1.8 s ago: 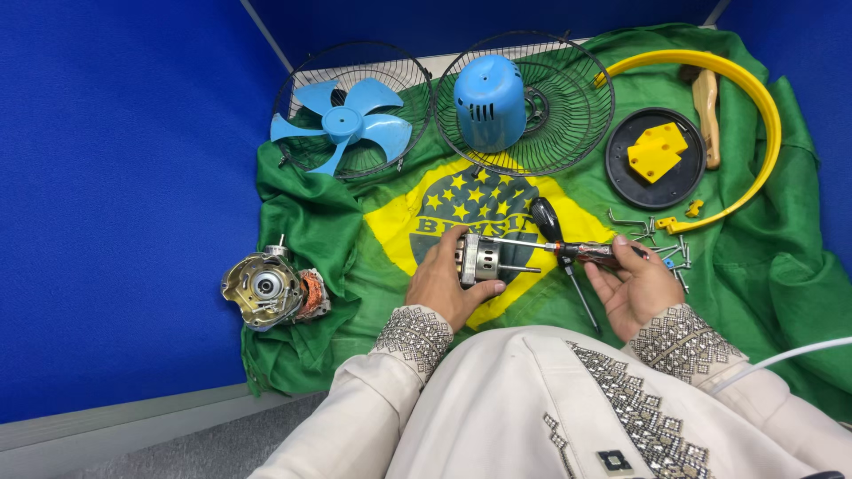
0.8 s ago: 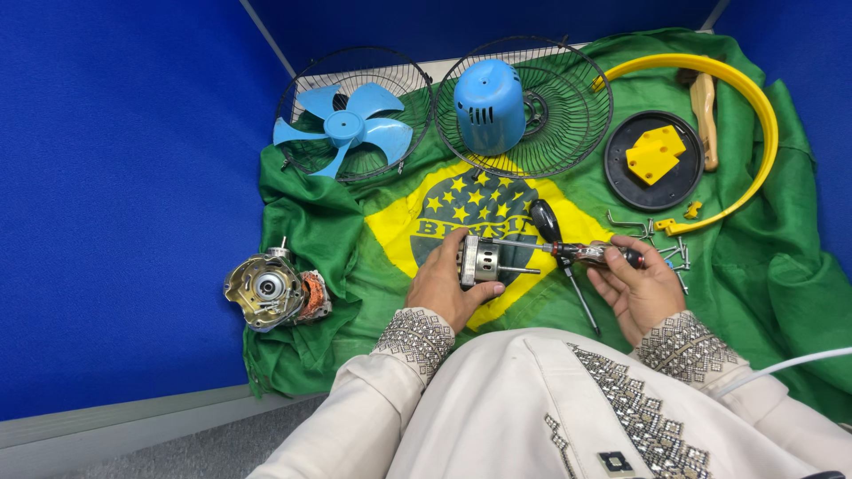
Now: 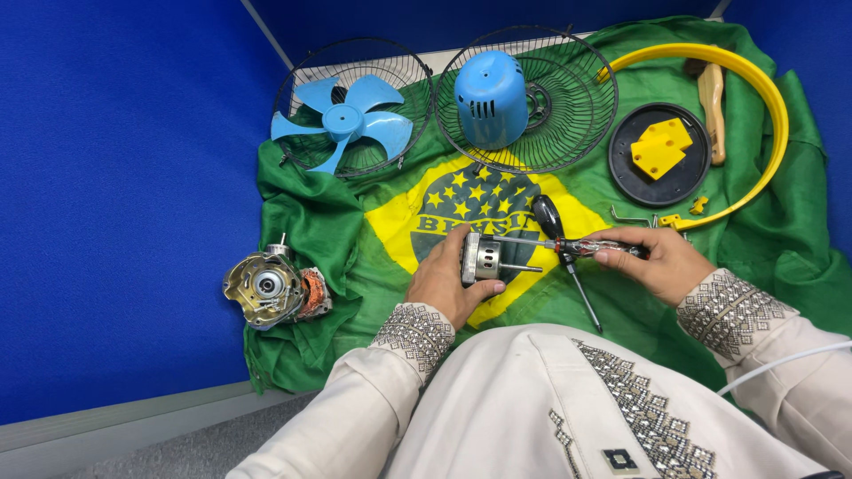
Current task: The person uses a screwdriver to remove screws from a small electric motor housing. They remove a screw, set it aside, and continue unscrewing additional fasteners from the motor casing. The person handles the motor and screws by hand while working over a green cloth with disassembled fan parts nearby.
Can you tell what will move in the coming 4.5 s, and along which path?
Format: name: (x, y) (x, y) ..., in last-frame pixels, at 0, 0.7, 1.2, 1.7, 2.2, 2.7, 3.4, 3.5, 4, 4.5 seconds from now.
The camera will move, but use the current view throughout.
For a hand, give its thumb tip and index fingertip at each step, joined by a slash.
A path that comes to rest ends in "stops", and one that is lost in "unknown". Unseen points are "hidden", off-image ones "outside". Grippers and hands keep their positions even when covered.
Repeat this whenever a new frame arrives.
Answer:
right hand: (599, 258)/(588, 243) (596, 250)/(588, 261) (577, 275)/(579, 256) (579, 243)/(571, 267) (573, 261)/(577, 240) (583, 251)/(570, 270) (581, 255)/(559, 250) (580, 258)/(560, 250) (575, 258)/(560, 245) (569, 258)/(561, 247)

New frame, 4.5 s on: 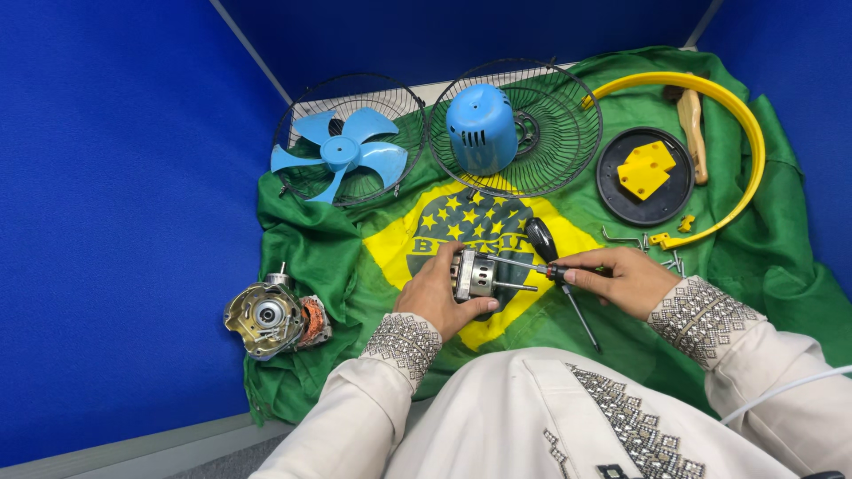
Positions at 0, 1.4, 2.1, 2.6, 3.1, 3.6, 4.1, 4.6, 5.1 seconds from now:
right hand: (564, 279)/(555, 268) (567, 285)/(556, 269) (572, 291)/(572, 266) (576, 287)/(569, 275) (580, 279)/(577, 268) (574, 286)/(563, 267) (578, 282)/(568, 255) (574, 284)/(567, 262) (565, 286)/(566, 266)

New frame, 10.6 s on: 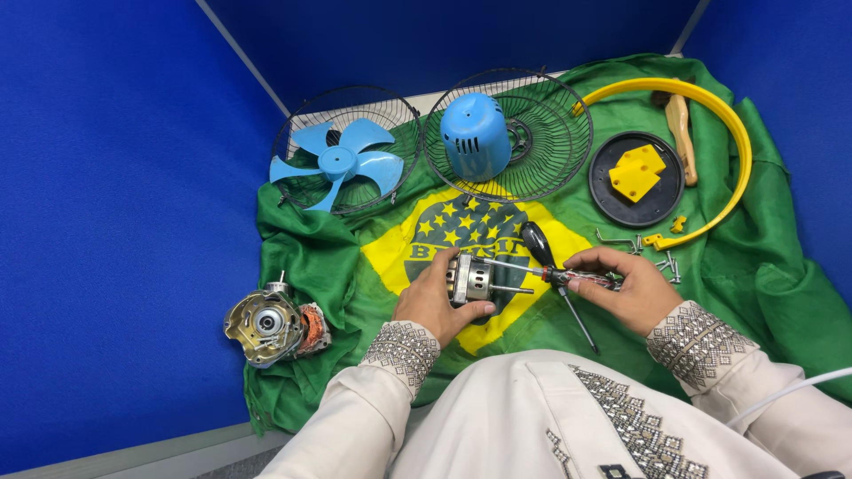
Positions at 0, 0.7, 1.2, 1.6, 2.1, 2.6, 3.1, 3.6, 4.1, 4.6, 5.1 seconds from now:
screwdriver with black and red patterned handle: (551, 274) (551, 272) (550, 274) (551, 273) (552, 274) (554, 276) (561, 282) (553, 293) (533, 292) (539, 322) (539, 322)
left hand: (492, 312)/(453, 247) (492, 312)/(448, 242) (492, 311)/(450, 247) (455, 259)/(455, 251) (452, 254)/(449, 254) stops
right hand: (573, 288)/(569, 268) (570, 288)/(566, 268) (567, 295)/(568, 268) (567, 296)/(568, 268) (569, 298)/(568, 269) (570, 300)/(569, 274) (568, 309)/(572, 291) (552, 318)/(565, 295) (532, 318)/(540, 286) (502, 255)/(500, 242) (472, 266)/(481, 254)

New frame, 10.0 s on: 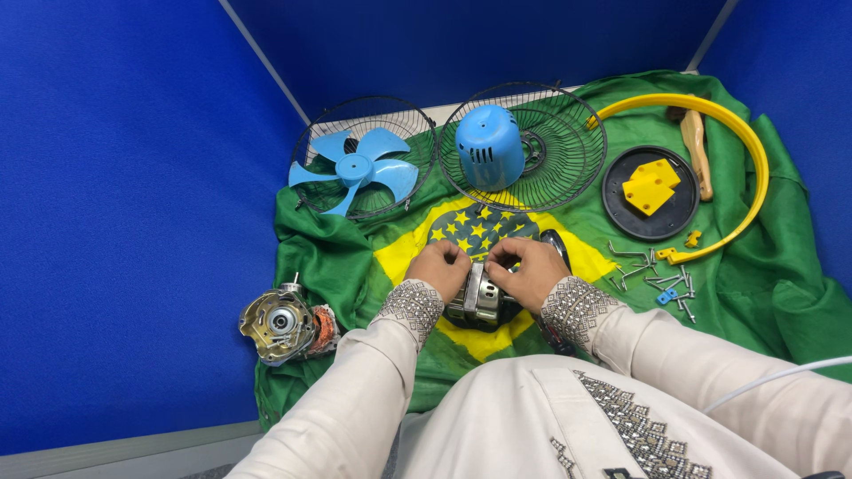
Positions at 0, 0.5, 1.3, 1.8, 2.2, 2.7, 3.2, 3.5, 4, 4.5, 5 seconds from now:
small silver screw: hidden hidden hidden hidden hidden (496, 267) (517, 268) stops
left hand: (466, 259)/(460, 260) (469, 253)/(458, 260) (468, 257)/(460, 260) (467, 259)/(461, 260) (467, 260)/(461, 258) (468, 258)/(462, 259) (468, 247)/(466, 244) (496, 257)/(501, 251) (502, 261)/(506, 257) stops
right hand: (489, 269)/(496, 263) (490, 268)/(495, 263) (490, 269)/(496, 263) (490, 269)/(496, 262) (491, 271)/(498, 265) (503, 272)/(511, 266) (532, 270)/(531, 266) (527, 276)/(520, 265) stops

